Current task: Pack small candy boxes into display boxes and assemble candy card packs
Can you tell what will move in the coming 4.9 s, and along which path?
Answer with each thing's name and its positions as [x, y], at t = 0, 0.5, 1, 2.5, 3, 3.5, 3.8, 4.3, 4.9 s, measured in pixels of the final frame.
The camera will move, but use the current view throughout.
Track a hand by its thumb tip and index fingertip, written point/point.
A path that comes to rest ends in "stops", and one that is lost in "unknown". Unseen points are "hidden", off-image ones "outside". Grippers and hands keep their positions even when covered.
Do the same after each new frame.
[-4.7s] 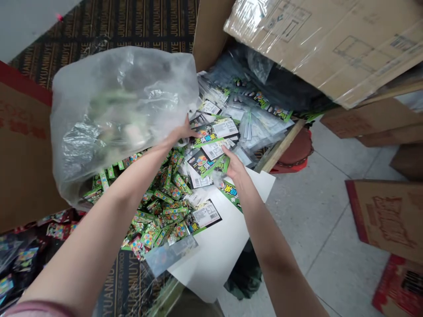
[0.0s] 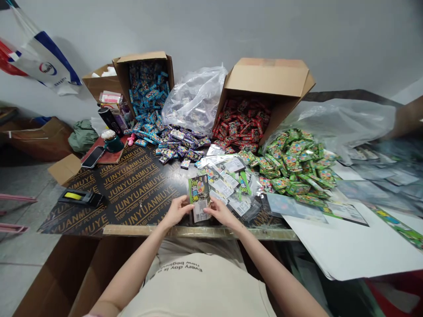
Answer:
green and black printed candy pouch: [200, 198] [204, 205] [200, 204] hidden [207, 207] [199, 205] [182, 199] [168, 201] [171, 201]
cardboard box of blue candies: [144, 86] [144, 86] [144, 86] [146, 84] [153, 85] [151, 94] stops
left hand: [197, 206]/[196, 203] [193, 185]/[199, 189] [200, 194]/[201, 193] [141, 93]/[135, 95] [139, 108]/[137, 109] unknown
right hand: [201, 207]/[201, 197] [218, 183]/[209, 187] [211, 192]/[210, 190] unknown

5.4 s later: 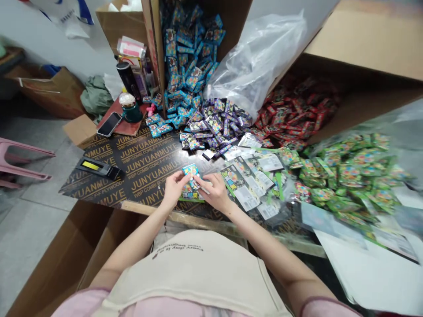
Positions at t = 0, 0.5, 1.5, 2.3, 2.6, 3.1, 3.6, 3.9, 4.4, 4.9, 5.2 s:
green and black printed candy pouch: [192, 193] [194, 196] [198, 194] [195, 195] [198, 199] [195, 192] [192, 192] [194, 194] [195, 195] [200, 197] [204, 190]
small blue candy box: [190, 173] [210, 193] [227, 200] [232, 201] [228, 203] hidden hidden hidden hidden hidden hidden
small purple candy box: hidden hidden hidden hidden hidden hidden [222, 152] [214, 183] [234, 186] [225, 198] hidden
left hand: [190, 175]/[191, 173] [214, 201]/[210, 187] [207, 207]/[214, 178] [203, 212]/[202, 172] [204, 215]/[211, 177] [205, 206]/[203, 171] [177, 189]/[167, 172] [200, 188]/[194, 181] [208, 204]/[208, 178] [203, 206]/[208, 173] [211, 197]/[206, 166]
right hand: [199, 186]/[192, 177] [214, 198]/[206, 195] [224, 211]/[229, 190] [234, 214]/[230, 189] [228, 217]/[223, 190] [224, 186]/[222, 171] [214, 158]/[227, 140] [208, 195]/[213, 165] [226, 196]/[232, 174] [219, 211]/[222, 181] [228, 191]/[236, 169]

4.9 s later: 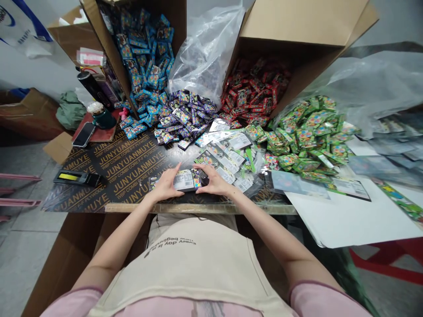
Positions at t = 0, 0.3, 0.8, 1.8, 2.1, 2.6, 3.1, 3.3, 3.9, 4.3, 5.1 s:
green and black printed candy pouch: [174, 182] [176, 175] [177, 176] [167, 180] [167, 180] [158, 181] [162, 183] [166, 183] [173, 183] [181, 182] [174, 184]
small red candy box: hidden hidden hidden [235, 117] [227, 114] [196, 159] [205, 177] [200, 179] [199, 180] [202, 182] hidden
left hand: [182, 192]/[180, 161] [187, 181]/[177, 154] [179, 154]/[163, 150] [173, 191]/[186, 173] [172, 193]/[186, 174] [197, 158]/[196, 165] [176, 195]/[180, 169] [178, 192]/[179, 164] [182, 194]/[182, 162] [187, 193]/[183, 161] [187, 190]/[188, 167]
right hand: [194, 192]/[193, 164] [195, 171]/[200, 150] [180, 202]/[173, 174] [231, 119]/[234, 115] [228, 114]/[230, 112] [200, 166]/[200, 157] [202, 185]/[203, 166] [197, 193]/[198, 170] [198, 192]/[197, 170] [197, 195]/[199, 166] [257, 141]/[254, 129]

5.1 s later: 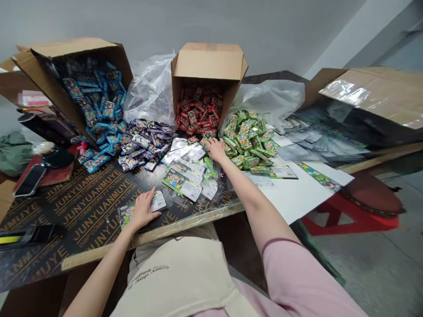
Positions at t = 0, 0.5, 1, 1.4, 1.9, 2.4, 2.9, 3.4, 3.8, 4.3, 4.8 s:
green and black printed candy pouch: [142, 210] [137, 209] [141, 207] [147, 208] [158, 201] [159, 202] [161, 202] [163, 204] [159, 201] [135, 207] [147, 205]
small green candy box: [207, 144] [170, 179] [175, 190] [168, 199] hidden hidden hidden hidden hidden hidden hidden
left hand: [159, 211]/[156, 188] [164, 182]/[167, 183] [157, 214]/[155, 188] [153, 218]/[151, 187] [147, 186]/[154, 185] [151, 183]/[151, 178] [158, 183]/[155, 183] [161, 189]/[162, 191] [147, 186]/[147, 185] [115, 202]/[112, 203] [134, 189]/[131, 187]
right hand: [210, 151]/[206, 141] [177, 187]/[175, 175] [175, 200]/[172, 182] [167, 212]/[163, 185] [158, 171]/[167, 163] [163, 179]/[164, 171] [161, 180]/[164, 178] [169, 186]/[169, 186] [175, 187]/[176, 175] [177, 190]/[175, 186] [235, 191]/[234, 176]

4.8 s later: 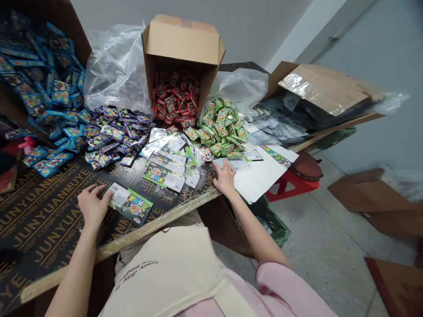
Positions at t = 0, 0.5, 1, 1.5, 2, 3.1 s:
translucent bluish plastic sleeve: [230, 165] [241, 166] [250, 160] [256, 154] [253, 155] [238, 165]
small white label sheets: hidden hidden hidden [234, 171] [231, 168] [177, 197]
left hand: [111, 189]/[107, 187] [156, 183]/[155, 178] [226, 173]/[228, 171] [235, 174]/[234, 169] [225, 176]/[223, 179] [170, 197]/[162, 185]
right hand: [216, 176]/[214, 162] [223, 175]/[230, 162] [237, 164]/[234, 157] [242, 161]/[238, 154] [238, 164]/[234, 156] [187, 195]/[180, 188]

